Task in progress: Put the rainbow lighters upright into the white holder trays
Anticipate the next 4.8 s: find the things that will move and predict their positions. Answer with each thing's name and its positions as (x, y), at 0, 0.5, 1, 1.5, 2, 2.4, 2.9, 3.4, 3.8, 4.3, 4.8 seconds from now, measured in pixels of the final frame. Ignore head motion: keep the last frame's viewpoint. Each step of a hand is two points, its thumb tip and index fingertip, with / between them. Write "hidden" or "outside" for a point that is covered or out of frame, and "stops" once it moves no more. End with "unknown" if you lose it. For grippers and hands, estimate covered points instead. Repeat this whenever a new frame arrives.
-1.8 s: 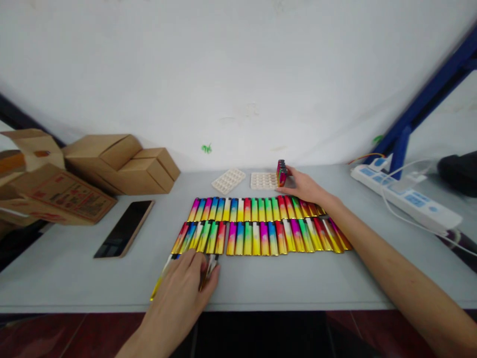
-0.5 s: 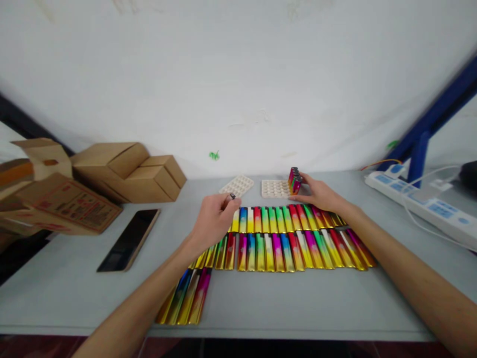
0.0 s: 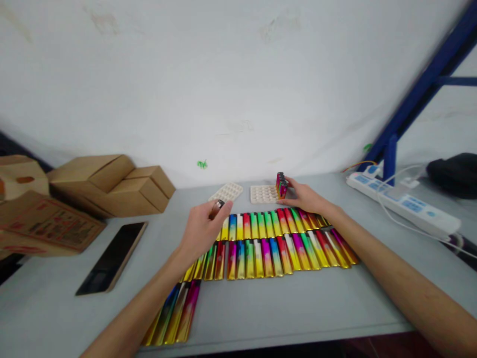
white and gold lighter: (216, 209) (265, 179) (272, 177) stops
magenta and gold lighter: (188, 310) (188, 310) (188, 310) (188, 310) (188, 310) (188, 310) (192, 299) (197, 311) (214, 254) (231, 203) (229, 203)
left hand: (229, 202)/(211, 222) (272, 176)/(269, 177) (278, 176)/(273, 172) (279, 177)/(274, 173) (277, 181)/(271, 180) (259, 185)/(256, 177) (195, 310)/(192, 312) (208, 311)/(203, 318) (219, 264)/(224, 248) (244, 198)/(230, 215) (243, 198)/(231, 214)

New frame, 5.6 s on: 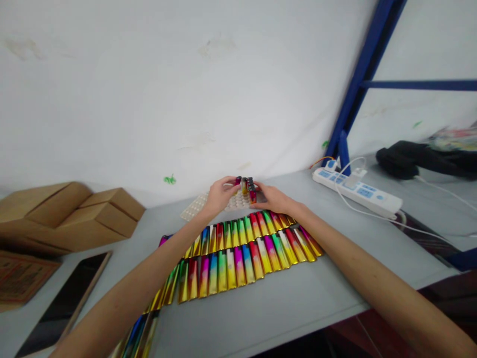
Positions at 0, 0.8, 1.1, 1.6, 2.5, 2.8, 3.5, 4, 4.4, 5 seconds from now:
white and gold lighter: (148, 336) (148, 336) (148, 336) (148, 336) (150, 347) (170, 308) (210, 213) (213, 210) (235, 194) (245, 190)
left hand: (243, 186)/(240, 182) (247, 189)/(243, 184) (247, 190)/(243, 188) (211, 223)/(209, 222) (163, 342)/outside (174, 322)/(180, 332) (219, 210)/(206, 226) (225, 206)/(216, 215) (242, 191)/(238, 190) (248, 192)/(246, 186)

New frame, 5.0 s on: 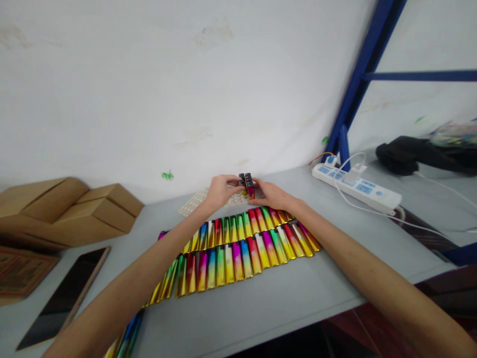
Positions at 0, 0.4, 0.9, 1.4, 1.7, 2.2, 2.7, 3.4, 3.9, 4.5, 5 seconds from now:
blue and gold lighter: (131, 335) (131, 335) (131, 335) (131, 335) (123, 340) (120, 341) (169, 285) (215, 210) (220, 201) (241, 185) (244, 188)
left hand: (246, 188)/(244, 182) (247, 188)/(238, 185) (198, 223)/(194, 227) (133, 341)/(115, 350) (138, 334)/(119, 350) (138, 337)/outside (176, 293)/(186, 288) (227, 204)/(215, 222) (229, 197)/(226, 206) (242, 186)/(240, 184) (245, 191)/(244, 185)

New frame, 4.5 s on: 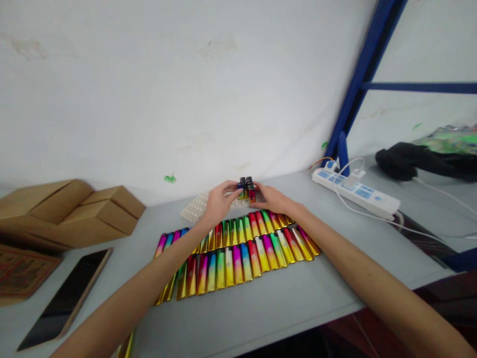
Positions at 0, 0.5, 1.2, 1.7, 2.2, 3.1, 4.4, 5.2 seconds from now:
white and gold lighter: (127, 345) (127, 345) (127, 345) hidden hidden (200, 222) (243, 192) (245, 194)
left hand: (243, 190)/(241, 187) (245, 194)/(245, 189) (212, 216)/(209, 220) unknown

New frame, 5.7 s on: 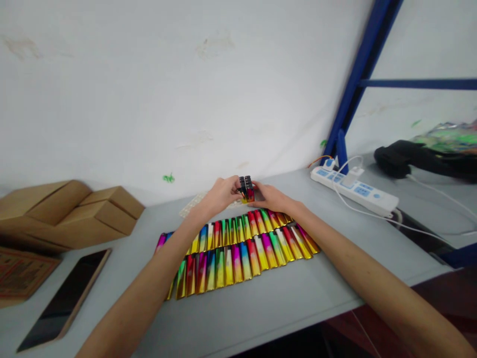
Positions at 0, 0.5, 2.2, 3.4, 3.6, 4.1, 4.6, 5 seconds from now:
blue and gold lighter: hidden hidden (225, 224) (225, 211) (225, 198) (234, 183) (234, 184) (236, 187)
left hand: (241, 197)/(239, 192) (246, 201)/(235, 192) (235, 217)/(235, 233) (230, 213)/(230, 210) (230, 197)/(227, 194) (236, 183)/(234, 179) (237, 183)/(234, 180) (239, 188)/(235, 184)
right hand: (249, 205)/(248, 183) (251, 205)/(249, 181) (255, 200)/(251, 192) (276, 188)/(272, 185) stops

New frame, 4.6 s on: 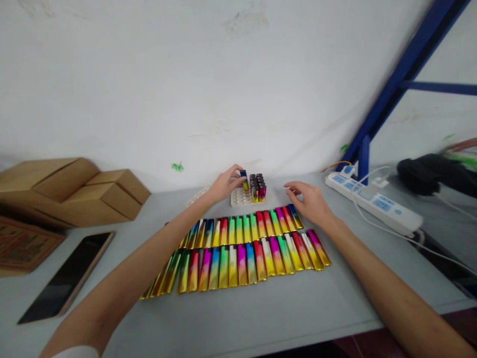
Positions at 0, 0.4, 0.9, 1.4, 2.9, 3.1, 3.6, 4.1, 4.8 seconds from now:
blue and gold lighter: (295, 216) (295, 216) (296, 215) (301, 215) (247, 229) (229, 236) (220, 242) (222, 226) (242, 182)
left hand: (247, 180)/(244, 176) (249, 185)/(245, 180) (236, 201)/(234, 189) (239, 226)/(242, 216) (247, 230)/(253, 235) (245, 230)/(237, 248) (237, 233)/(224, 256) (232, 222)/(231, 228) (246, 182)/(240, 178)
right hand: (288, 191)/(284, 189) (290, 191)/(285, 189) (289, 210)/(290, 206) (293, 204)/(296, 202) (245, 236)/(246, 225) (253, 231)/(250, 211) (273, 203)/(270, 201) (275, 201)/(271, 198) (286, 192)/(282, 190)

